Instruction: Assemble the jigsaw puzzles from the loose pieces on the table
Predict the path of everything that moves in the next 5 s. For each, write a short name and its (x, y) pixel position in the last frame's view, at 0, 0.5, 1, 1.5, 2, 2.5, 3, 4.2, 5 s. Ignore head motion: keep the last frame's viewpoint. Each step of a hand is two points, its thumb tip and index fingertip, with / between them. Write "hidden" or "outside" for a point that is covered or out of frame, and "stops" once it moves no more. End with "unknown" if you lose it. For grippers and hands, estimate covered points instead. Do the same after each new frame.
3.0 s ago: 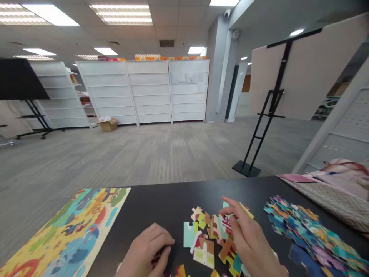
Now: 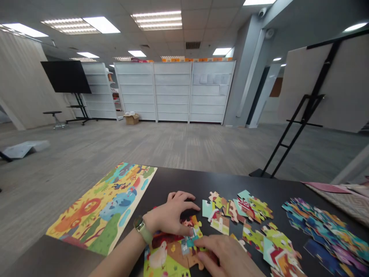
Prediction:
teal overalls puzzle piece: (190, 243) (187, 234) stops
brown puzzle piece with white fence: (220, 223) (220, 223) (222, 228) (224, 235) outside outside (203, 270) (215, 263) (224, 271)
left hand: (194, 238)/(202, 212) (193, 225)/(202, 211) (191, 232)/(200, 210) (194, 245)/(194, 220) (192, 232)/(196, 214) (193, 233)/(196, 211) (193, 232)/(196, 211) (191, 232)/(193, 214) (181, 223)/(187, 211)
right hand: (199, 253)/(194, 257) (238, 220)/(223, 211) (232, 238)/(219, 219) (228, 229)/(217, 219) outside/(206, 275) outside outside/(203, 276) (233, 262)/(221, 254) (233, 231)/(223, 230)

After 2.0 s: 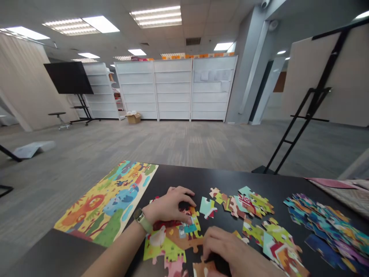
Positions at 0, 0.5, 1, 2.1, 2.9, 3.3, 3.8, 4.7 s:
brown puzzle piece with white fence: (205, 270) (205, 268) (202, 260) (214, 255) (222, 264) stops
left hand: (193, 226)/(196, 208) (194, 226)/(197, 206) (194, 225)/(197, 205) (192, 225)/(194, 208) (182, 216)/(188, 206) stops
right hand: outside/(206, 265) outside/(207, 271) (216, 276)/(203, 266) (232, 254)/(220, 246) (232, 224)/(223, 223) outside/(241, 251) (240, 214)/(230, 203) (246, 220)/(234, 202)

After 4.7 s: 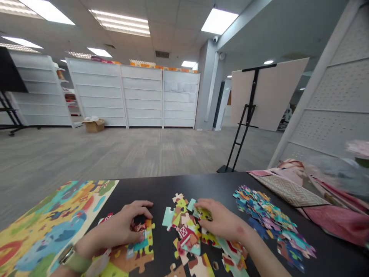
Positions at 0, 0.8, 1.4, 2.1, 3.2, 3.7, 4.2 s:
red barn window puzzle piece: (187, 235) (180, 221) (143, 217) (141, 221) stops
left hand: (138, 239)/(149, 222) (134, 237)/(140, 215) (135, 252)/(147, 216) (133, 226)/(144, 218) (141, 219)/(144, 213) (142, 208)/(143, 209) (151, 224)/(156, 214)
right hand: (203, 221)/(194, 205) (183, 218)/(184, 216) (150, 217)/(147, 216) (201, 188)/(198, 190) (201, 200)/(203, 202) (199, 199)/(204, 200) (197, 201)/(202, 200)

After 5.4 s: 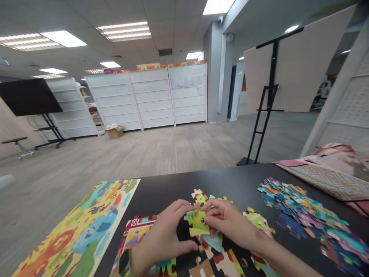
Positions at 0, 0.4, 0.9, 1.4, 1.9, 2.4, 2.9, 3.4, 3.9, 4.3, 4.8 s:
lime green puzzle piece: (197, 222) (189, 217) (161, 201) (166, 204) (166, 203) (167, 205) (170, 205) (182, 219) (179, 218) (177, 202) (168, 195)
left hand: (193, 243)/(198, 212) (187, 235)/(192, 210) (161, 212)/(166, 196) (165, 212)/(169, 198) (162, 209)/(168, 198) (163, 205)/(169, 198) (171, 205)/(173, 201) (181, 211)/(181, 213) (180, 227)/(181, 215) (175, 203)/(173, 208) (163, 200)/(167, 200)
right hand: (201, 218)/(203, 213) (205, 213)/(195, 206) (202, 232)/(191, 220) (206, 232)/(195, 220) (205, 232)/(195, 219) (202, 228)/(194, 218) (205, 230)/(193, 219) (205, 230)/(193, 221) (209, 228)/(198, 223) (232, 189)/(220, 187) (244, 192)/(232, 186)

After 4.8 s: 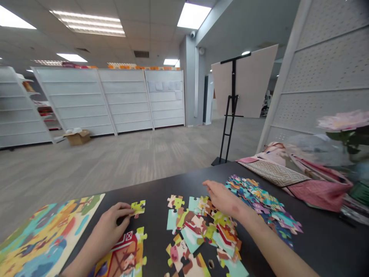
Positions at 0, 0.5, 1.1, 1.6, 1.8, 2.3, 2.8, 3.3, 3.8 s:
green puzzle piece with pale fence: hidden (217, 210) (160, 238) (157, 233) (157, 230) (145, 236) (151, 236) stops
left hand: (130, 215)/(136, 213) (102, 252)/(114, 232) (130, 264)/(136, 233) (125, 271)/(133, 237) (125, 269)/(133, 236) (125, 270)/(132, 235) (124, 271)/(132, 235) (124, 261)/(131, 243) (125, 265)/(134, 239)
right hand: (211, 191)/(202, 187) (216, 214)/(212, 203) (156, 226)/(146, 227) (157, 247)/(149, 243) (156, 245)/(147, 242) (153, 245)/(142, 254) (185, 198)/(172, 190) (206, 213)/(203, 200) (202, 209)/(193, 198)

